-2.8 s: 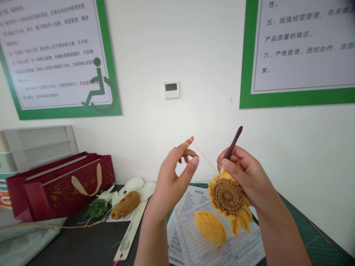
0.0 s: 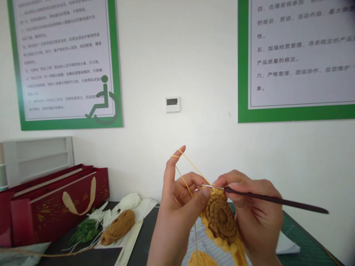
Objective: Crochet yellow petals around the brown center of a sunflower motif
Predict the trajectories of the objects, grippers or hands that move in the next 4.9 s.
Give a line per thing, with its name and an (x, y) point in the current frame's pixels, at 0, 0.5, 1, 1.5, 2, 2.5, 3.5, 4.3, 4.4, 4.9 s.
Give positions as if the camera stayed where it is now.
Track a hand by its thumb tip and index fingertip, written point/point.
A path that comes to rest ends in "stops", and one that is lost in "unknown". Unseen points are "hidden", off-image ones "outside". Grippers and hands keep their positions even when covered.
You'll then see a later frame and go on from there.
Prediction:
crochet hook with dark purple handle: (265, 198) (255, 186) (264, 187) (272, 192) (255, 188) (267, 194) (273, 187) (239, 210) (237, 211) (248, 218)
crocheted sunflower motif: (221, 219) (225, 224) (222, 223) (228, 227) (223, 228) (225, 227) (221, 224) (217, 217) (217, 214) (226, 203)
left hand: (213, 184)/(181, 149) (218, 188)/(182, 149) (212, 186)/(182, 150) (217, 196)/(182, 149) (218, 198)/(184, 152) (218, 195)/(184, 155) (219, 195)/(186, 155) (217, 190)/(183, 155) (217, 191)/(183, 155) (229, 197)/(187, 158)
right hand: (230, 190)/(235, 191) (236, 186)/(238, 186) (246, 189)/(246, 187) (242, 188)/(245, 188) (229, 191)/(226, 192) (235, 193)/(236, 192) (256, 195)/(251, 194) unknown

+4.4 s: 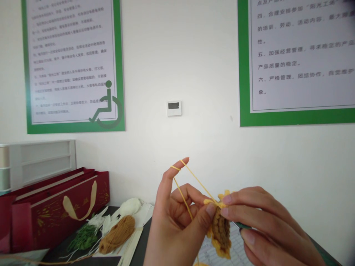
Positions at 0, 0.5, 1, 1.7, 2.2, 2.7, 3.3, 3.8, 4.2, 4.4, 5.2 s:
crochet hook with dark purple handle: (242, 225) (254, 233) (232, 233) (284, 214) (240, 188) (262, 209) (267, 219) (262, 230) (248, 217) (257, 225) (254, 231)
crocheted sunflower motif: (220, 227) (229, 215) (220, 204) (219, 211) (214, 213) (224, 231) (214, 231) (220, 237) (212, 230) (215, 233) (212, 230)
left hand: (220, 201)/(184, 161) (233, 208)/(189, 164) (221, 198)/(183, 162) (219, 203)/(185, 159) (218, 201)/(193, 161) (225, 209)/(201, 164) (216, 201)/(178, 156) (220, 205)/(173, 155) (214, 201)/(166, 152) (213, 201)/(167, 151) (224, 203)/(171, 156)
right hand: (233, 225)/(239, 244) (244, 214)/(239, 231) (225, 205)/(224, 219) (256, 205)/(248, 206) (229, 186)/(229, 201) (237, 209)/(235, 207) (224, 208)/(223, 208) (227, 213)/(234, 219) (220, 208)/(226, 215) (222, 210)/(227, 215) (231, 214)/(239, 219)

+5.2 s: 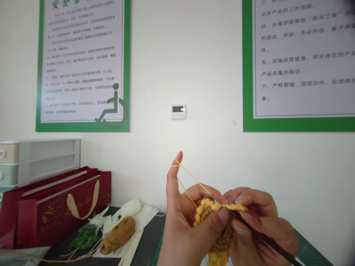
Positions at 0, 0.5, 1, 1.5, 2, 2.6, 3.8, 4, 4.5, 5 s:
crochet hook with dark purple handle: (258, 234) (254, 234) (262, 218) (277, 225) (267, 219) (259, 210) (268, 203) (272, 202) (275, 205) (240, 199)
crocheted sunflower motif: (217, 231) (221, 232) (217, 233) (227, 240) (216, 228) (213, 235) (217, 239) (222, 241) (223, 248) (216, 228)
left hand: (230, 206)/(177, 158) (234, 212)/(186, 162) (235, 208)/(181, 159) (265, 234)/(175, 158) (239, 213)/(173, 156) (233, 208)/(187, 155) (250, 251)/(204, 159) (250, 259)/(218, 165) outside/(222, 167) (242, 224)/(210, 162)
right hand: (236, 217)/(243, 222) (244, 223)/(248, 229) (250, 226)/(250, 221) (291, 252)/(272, 234) (257, 228)/(254, 222) (245, 215)/(244, 212) (268, 201)/(259, 208) (267, 197)/(262, 210) (274, 205)/(264, 212) (233, 185)/(237, 210)

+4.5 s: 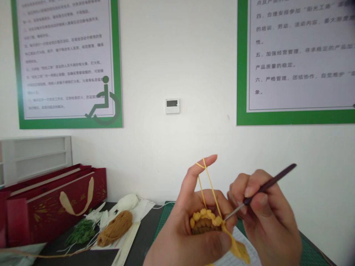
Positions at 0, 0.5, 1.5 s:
crochet hook with dark purple handle: (260, 191) (229, 187) (233, 179)
crocheted sunflower motif: (210, 232) (205, 215) (228, 236)
left hand: (240, 249)/(212, 158) (228, 210)/(200, 154) (198, 174)/(176, 144)
right hand: (258, 191)/(249, 198) (222, 175)/(226, 198) (221, 181)/(221, 199)

